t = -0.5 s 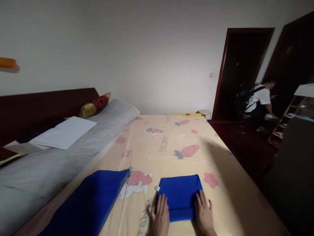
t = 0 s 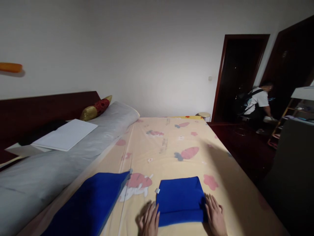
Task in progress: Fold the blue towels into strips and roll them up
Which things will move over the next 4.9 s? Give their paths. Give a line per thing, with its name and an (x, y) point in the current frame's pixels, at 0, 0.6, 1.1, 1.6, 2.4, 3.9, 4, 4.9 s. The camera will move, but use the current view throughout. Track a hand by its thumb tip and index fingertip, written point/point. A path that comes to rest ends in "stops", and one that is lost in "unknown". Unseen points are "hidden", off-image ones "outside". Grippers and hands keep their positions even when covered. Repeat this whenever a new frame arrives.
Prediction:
left hand: (156, 216)/(158, 204) (158, 221)/(163, 210) (169, 221)/(175, 208) (172, 220)/(174, 208) (175, 212)/(176, 201) (158, 227)/(163, 212) (158, 225)/(163, 211) (174, 216)/(178, 209)
right hand: (206, 207)/(205, 197) (202, 213)/(200, 208) (197, 218)/(193, 205) (195, 216)/(193, 205) (189, 210)/(186, 202) (202, 215)/(198, 208) (201, 214)/(198, 209) (188, 212)/(185, 204)

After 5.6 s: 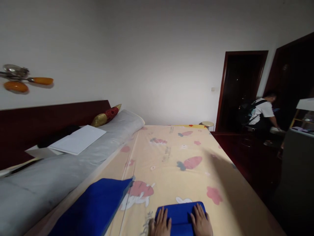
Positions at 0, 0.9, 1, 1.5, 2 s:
right hand: (189, 215)/(191, 207) outside/(201, 224) (202, 231)/(200, 223) (186, 235)/(183, 216) outside/(197, 222)

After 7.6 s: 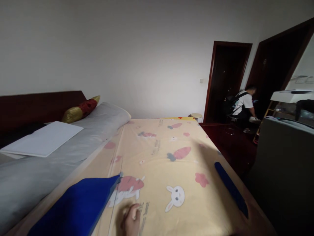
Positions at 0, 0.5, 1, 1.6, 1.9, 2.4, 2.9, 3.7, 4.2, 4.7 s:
royal blue towel: (76, 207) (66, 221) (58, 227) (205, 208) (187, 226) (178, 235) (177, 230) (180, 202) (173, 211) (173, 180)
left hand: (137, 211)/(139, 206) outside (96, 189)/(96, 191) (177, 194)/(173, 195) (173, 190)/(172, 193) (178, 197)/(176, 201) (179, 207)/(174, 202) (129, 190)/(133, 190) (110, 208)/(110, 200) (118, 167)/(117, 168)

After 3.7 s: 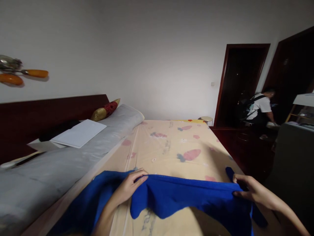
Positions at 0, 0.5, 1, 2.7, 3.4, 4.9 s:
royal blue towel: (191, 195) (184, 206) (183, 179) (182, 198) stops
left hand: (148, 178)/(150, 179) (130, 193)/(129, 187) (136, 159)/(135, 161) (113, 220)/(118, 223) (164, 206)/(161, 196) (185, 205)/(187, 194)
right hand: (234, 192)/(239, 190) (243, 195)/(247, 193) (232, 161)/(233, 160) (247, 221)/(242, 217) (203, 206)/(205, 195) (186, 203)/(183, 193)

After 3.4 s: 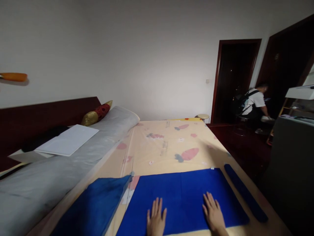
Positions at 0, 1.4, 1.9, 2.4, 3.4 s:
left hand: (163, 212)/(160, 201) (186, 209)/(187, 196) (155, 199)/(152, 191) (155, 181)/(152, 175) (160, 181)/(157, 174)
right hand: (204, 207)/(205, 196) (186, 206)/(183, 196) (208, 193)/(212, 185) (208, 177)/(210, 171) (203, 177)/(205, 171)

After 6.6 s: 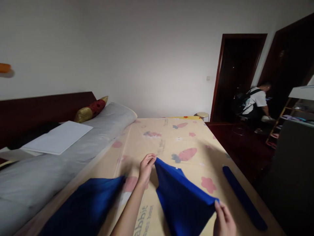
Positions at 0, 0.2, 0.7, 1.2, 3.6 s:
royal blue towel: (184, 200) (177, 191) (176, 210) (174, 173) (177, 208)
left hand: (156, 157)/(155, 157) (140, 166)/(137, 162) (141, 165)/(138, 163) (140, 182)/(138, 179) outside/(152, 231)
right hand: (216, 202)/(213, 199) (227, 186)/(225, 183) (209, 159)/(211, 158) (206, 174)/(206, 172) (204, 231)/(204, 223)

